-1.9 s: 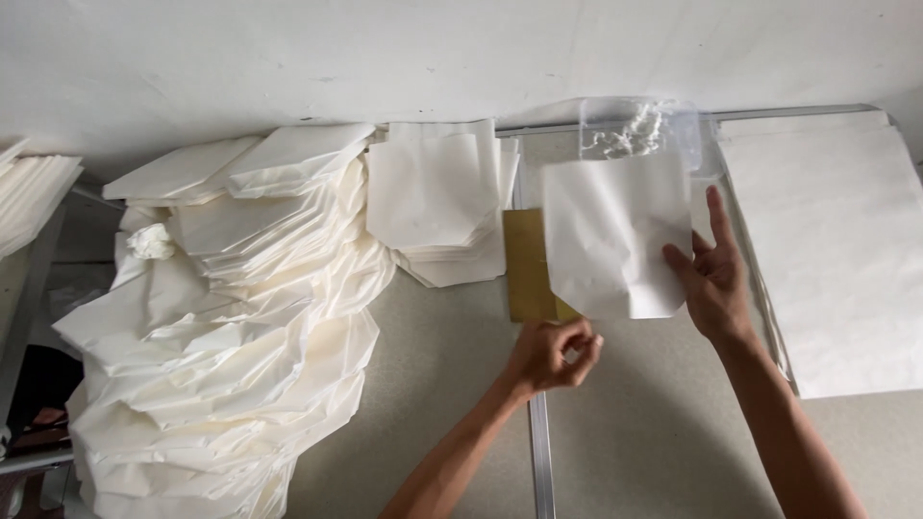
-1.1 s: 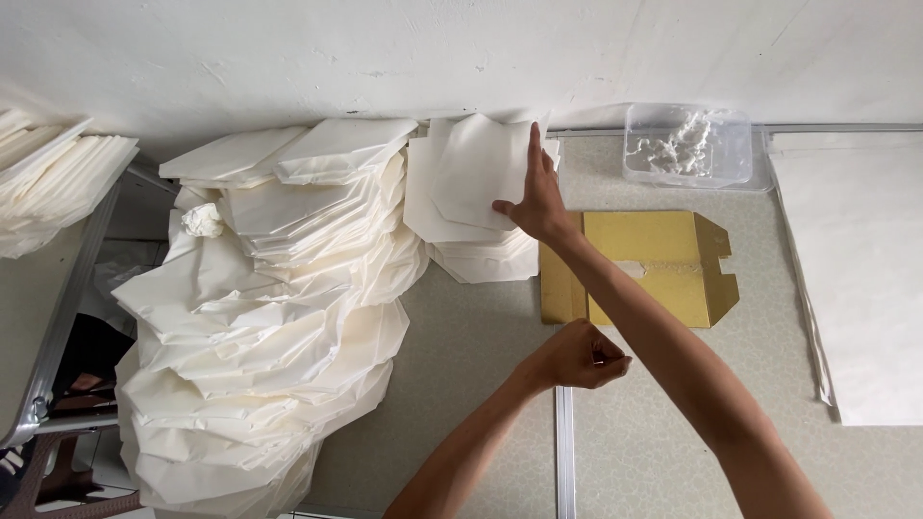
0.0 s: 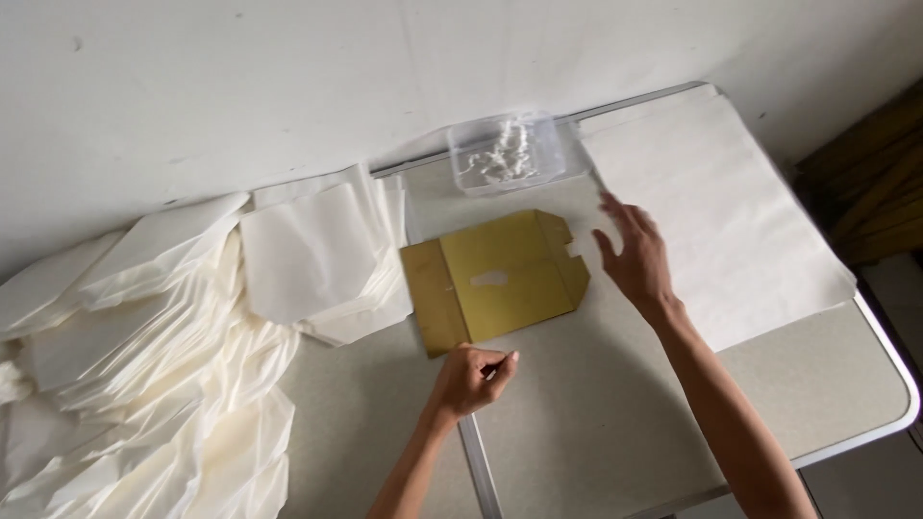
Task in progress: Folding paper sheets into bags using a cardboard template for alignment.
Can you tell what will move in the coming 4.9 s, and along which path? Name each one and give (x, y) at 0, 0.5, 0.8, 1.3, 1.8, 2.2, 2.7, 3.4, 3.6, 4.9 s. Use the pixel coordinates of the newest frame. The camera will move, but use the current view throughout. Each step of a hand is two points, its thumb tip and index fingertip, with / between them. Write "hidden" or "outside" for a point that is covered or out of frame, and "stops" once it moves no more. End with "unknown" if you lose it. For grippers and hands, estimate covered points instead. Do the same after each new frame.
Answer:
yellow cardboard template: (495, 281) (513, 273) (519, 277) (493, 271) (454, 248) (533, 310) (523, 270) (517, 271) stops
white paper sheet: (710, 219) (730, 230) (739, 224) (669, 248) (537, 309) (543, 379) (547, 370) stops
left hand: (515, 359)/(484, 386) (530, 339)/(505, 299) (530, 338)/(517, 309) (448, 328)/(450, 310) (358, 311)/(372, 295) (489, 329)/(491, 320) (467, 309)/(463, 288) (478, 301)/(457, 268) (476, 302)/(458, 270) (482, 310)/(457, 271)
right hand: (596, 234)/(599, 192) (651, 234)/(668, 189) (682, 232)/(706, 175) (587, 279)/(584, 231) (529, 386)/(492, 365) (645, 241)/(573, 228) (590, 290)/(587, 225) (571, 279)/(579, 219) (570, 273)/(579, 220) (564, 274)/(579, 220)

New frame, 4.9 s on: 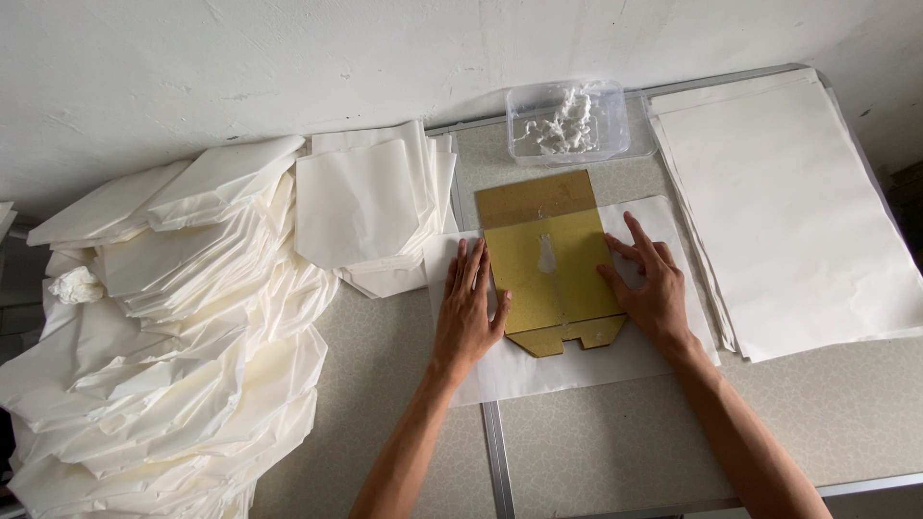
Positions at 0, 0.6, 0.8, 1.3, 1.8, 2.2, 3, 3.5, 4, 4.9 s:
white paper sheet: (568, 363) (568, 363) (569, 366) (571, 366) (543, 365) stops
left hand: (511, 295)/(489, 251) (518, 307)/(489, 251) (525, 320)/(488, 252) (526, 319)/(487, 251) (528, 320)/(489, 251) (526, 332)/(491, 257) (528, 334)/(495, 258) (531, 339)/(530, 250) (536, 340)/(494, 243) (561, 289)/(537, 228)
right hand: (602, 267)/(627, 212) (603, 266)/(627, 213) (601, 268)/(623, 216) (643, 259)/(664, 207) (560, 297)/(570, 213) (571, 285)/(568, 237) (560, 303)/(557, 247) (558, 300)/(568, 238) (564, 292)/(565, 242) (566, 288)/(573, 239)

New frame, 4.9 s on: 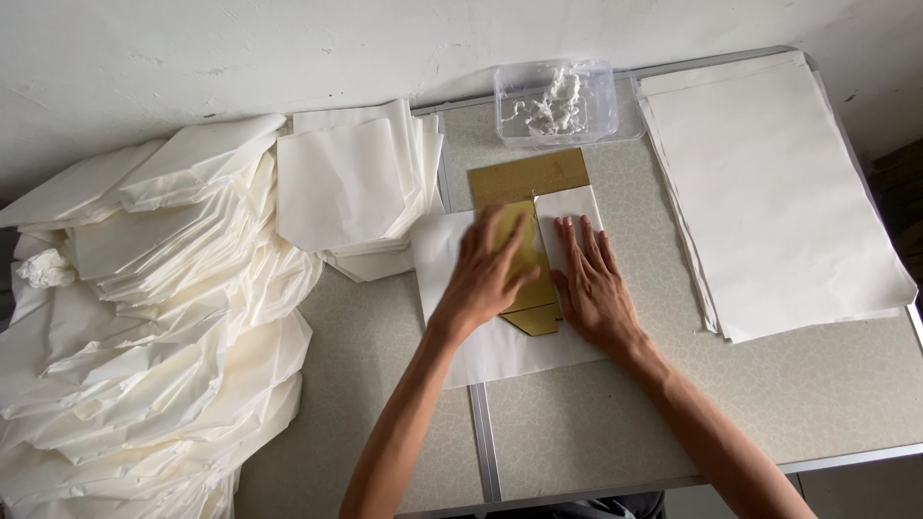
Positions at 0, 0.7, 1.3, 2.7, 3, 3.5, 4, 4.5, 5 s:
yellow cardboard template: (529, 241) (510, 216) (519, 230) stops
left hand: (548, 271)/(525, 211) (566, 218)/(588, 201) (557, 217)/(593, 203) (573, 224)/(583, 210) (574, 220)/(588, 202) (571, 220)/(580, 193) (570, 220)/(578, 202) stops
right hand: (553, 271)/(560, 222) (598, 218)/(648, 149) (601, 318)/(626, 220) (544, 255)/(583, 210) (555, 277)/(587, 229) (570, 291)/(580, 233) (558, 282)/(573, 223) (574, 324)/(599, 249) (613, 299)/(646, 233)

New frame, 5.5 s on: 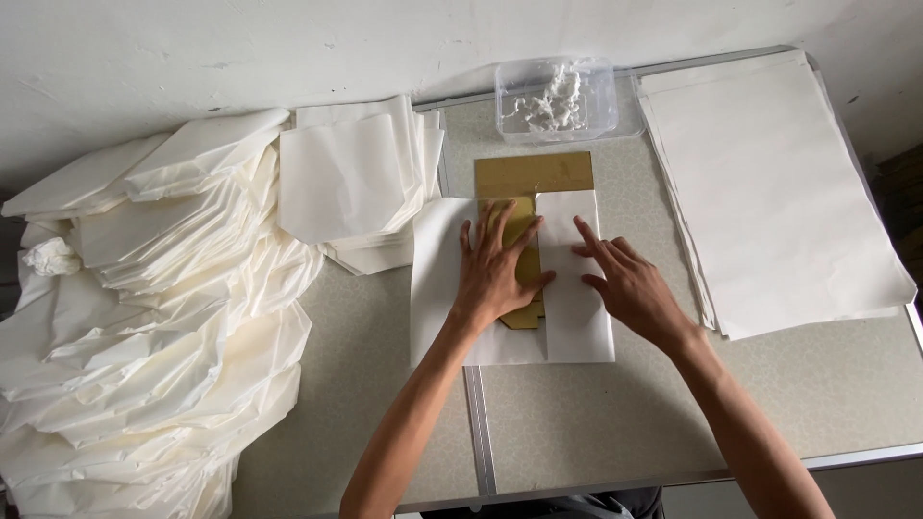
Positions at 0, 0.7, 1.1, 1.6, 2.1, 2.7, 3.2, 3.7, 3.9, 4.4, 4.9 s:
left hand: (557, 278)/(539, 221) (552, 278)/(535, 223) (552, 276)/(535, 223) (553, 276)/(535, 223) (552, 277)/(526, 227) stops
right hand: (581, 280)/(573, 222) (549, 211)/(534, 201) (552, 213)/(533, 198) (559, 217)/(530, 187) (563, 213)/(539, 211) (559, 212)/(532, 207) (555, 171)/(556, 137) (530, 144)/(549, 105) (531, 145)/(550, 105) (557, 211)/(550, 206) (559, 231)/(541, 217)

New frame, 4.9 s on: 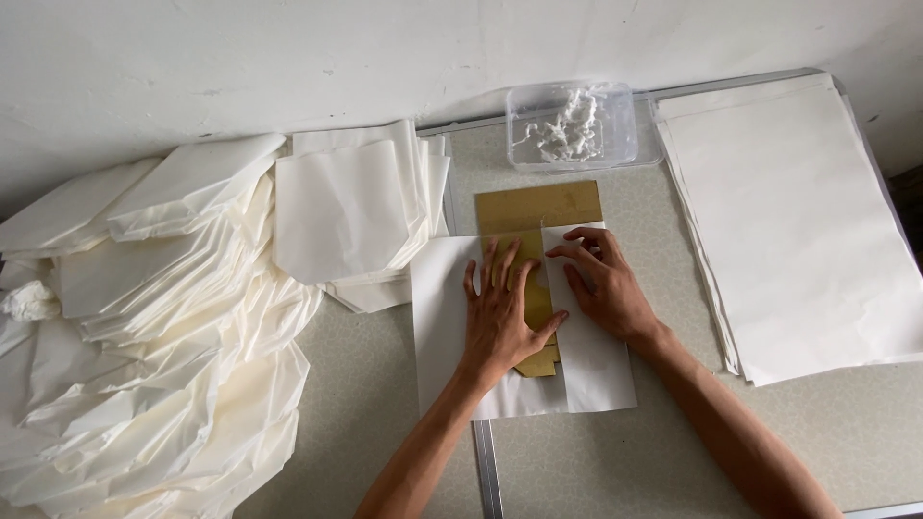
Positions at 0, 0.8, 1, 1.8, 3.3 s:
right hand: (571, 268)/(552, 253) (566, 266)/(547, 256) (568, 268)/(546, 244) (576, 269)/(553, 275) (587, 273)/(554, 272)

